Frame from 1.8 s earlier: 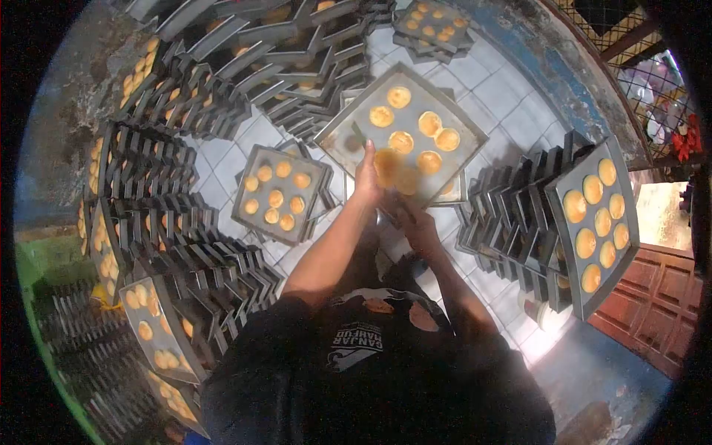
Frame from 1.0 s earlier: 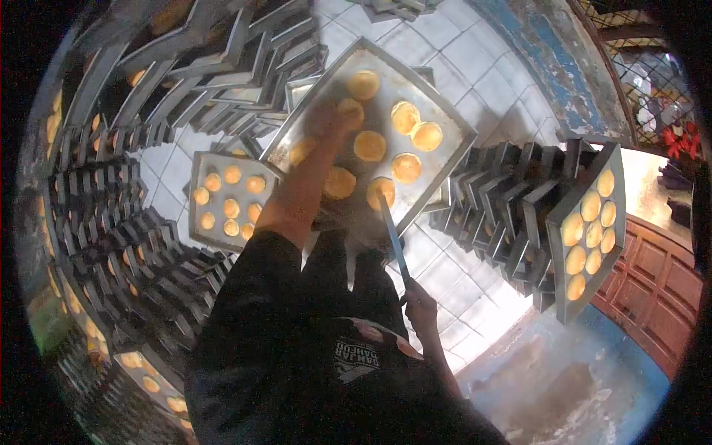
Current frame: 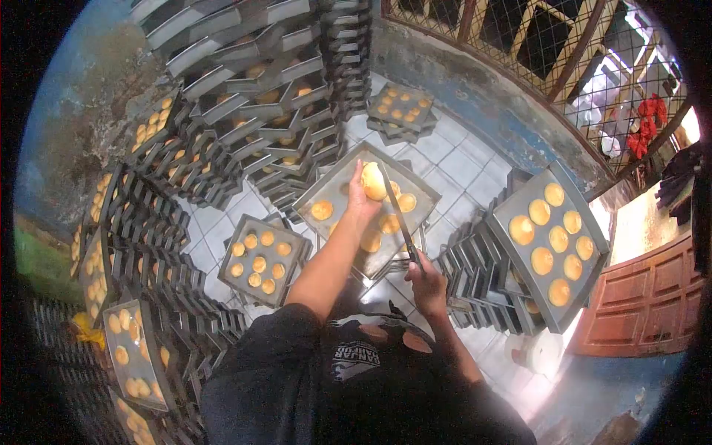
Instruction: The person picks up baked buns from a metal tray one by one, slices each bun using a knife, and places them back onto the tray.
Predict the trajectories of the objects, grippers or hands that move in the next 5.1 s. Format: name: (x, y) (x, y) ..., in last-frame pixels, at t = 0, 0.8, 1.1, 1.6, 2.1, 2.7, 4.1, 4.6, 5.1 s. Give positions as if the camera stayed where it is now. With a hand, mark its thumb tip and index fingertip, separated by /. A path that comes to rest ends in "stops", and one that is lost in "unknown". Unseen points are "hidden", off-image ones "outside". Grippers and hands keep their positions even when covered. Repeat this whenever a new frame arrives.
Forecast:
long knife: (399, 217) (393, 219) (400, 223) (383, 236) (355, 244) (378, 261) (410, 216) (413, 204) (407, 209)
round golden bun: (374, 181) (375, 189) (387, 202) (372, 205) (341, 204) (336, 193) stops
round golden bun: (365, 209) (365, 209) (365, 209) (365, 209) (365, 209) (365, 206) (386, 183) (403, 194) (401, 199)
left hand: (358, 161)/(375, 165) (368, 160)/(380, 167) (375, 173)/(387, 181) (353, 181)/(370, 189) (327, 183)/(342, 191) (363, 195)/(359, 196) (377, 162)/(390, 166) (396, 168)/(402, 173) (388, 177)/(395, 181)
right hand: (414, 264)/(416, 247) (405, 259)/(409, 243) (407, 252)/(408, 235) (397, 267)/(396, 252) (365, 265)/(365, 257) (381, 291)/(386, 286) (420, 258)/(424, 244) (420, 247)/(421, 232) (414, 248)/(413, 236)

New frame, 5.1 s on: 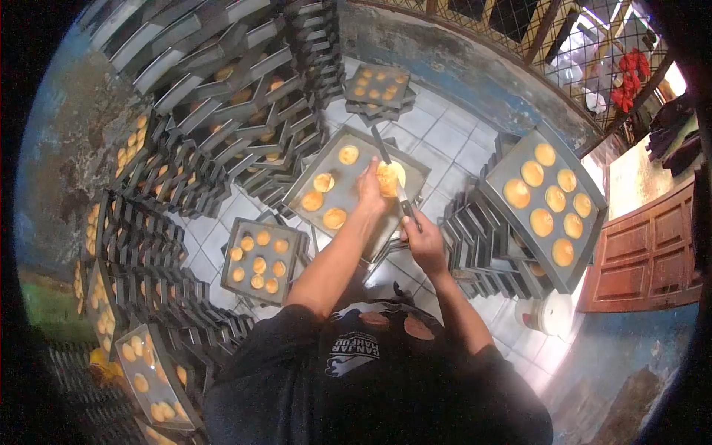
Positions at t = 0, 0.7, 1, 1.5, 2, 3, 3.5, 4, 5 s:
long knife: (397, 187) (383, 214) (361, 210) (401, 263) (416, 232) (418, 203) (418, 202) (415, 211) (396, 246)
round golden bun: (389, 178) (375, 195) (358, 194) (335, 198) stops
round golden bun: (383, 204) (383, 204) (383, 204) (383, 204) (393, 194) (397, 174) (408, 192) (399, 192) (384, 208)
left hand: (373, 157)/(381, 160) (356, 176)/(366, 179) (339, 178)/(349, 179) (374, 189)/(370, 191) (395, 189)/(395, 186) (392, 153)/(401, 159) (395, 168)/(403, 173) (382, 175)/(393, 176) (364, 185)/(379, 192)
right hand: (410, 225)/(407, 214) (392, 243)/(391, 230) (375, 238)/(375, 226) (401, 290)/(404, 287) (417, 271)/(417, 264) (430, 250)/(430, 233) (426, 241)/(425, 227) (423, 249)/(422, 236) (411, 281)/(410, 274)

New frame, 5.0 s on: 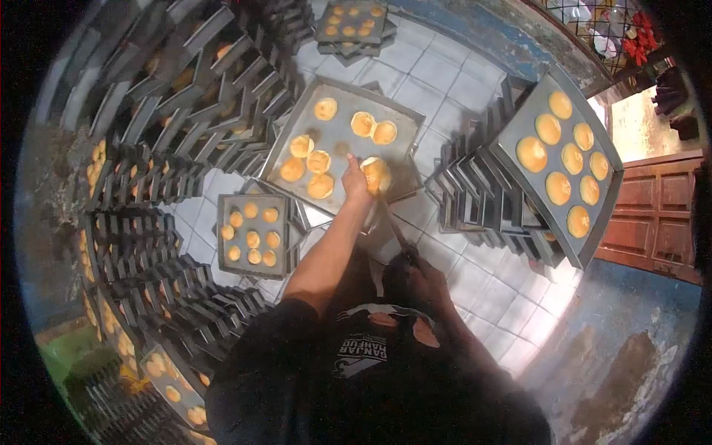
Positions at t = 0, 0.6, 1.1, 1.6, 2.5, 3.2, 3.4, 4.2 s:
long knife: (394, 226) (411, 235) (412, 200) (427, 182) (416, 136) (437, 105) (424, 137) (441, 232)
round golden bun: (363, 123) (365, 124) (344, 158) (332, 155) (329, 197) (318, 139) (333, 159) (368, 118)
round golden bun: (384, 132) (384, 132) (352, 137) (351, 130) (370, 196) (387, 125) (401, 118) (401, 118)
left hand: (347, 154)/(366, 159) (368, 115)/(357, 106) (342, 151)/(341, 145) (319, 151)/(327, 139) (332, 189)/(340, 180) (306, 133)/(308, 125) (315, 148)/(326, 146) (328, 123)/(325, 126)
right hand: (415, 268)/(413, 256) (412, 273)/(414, 268) (421, 244)/(418, 243) (433, 227)/(428, 224) (393, 193)/(386, 182) (402, 135)/(403, 132) (412, 172)/(411, 170) (427, 271)/(427, 269)

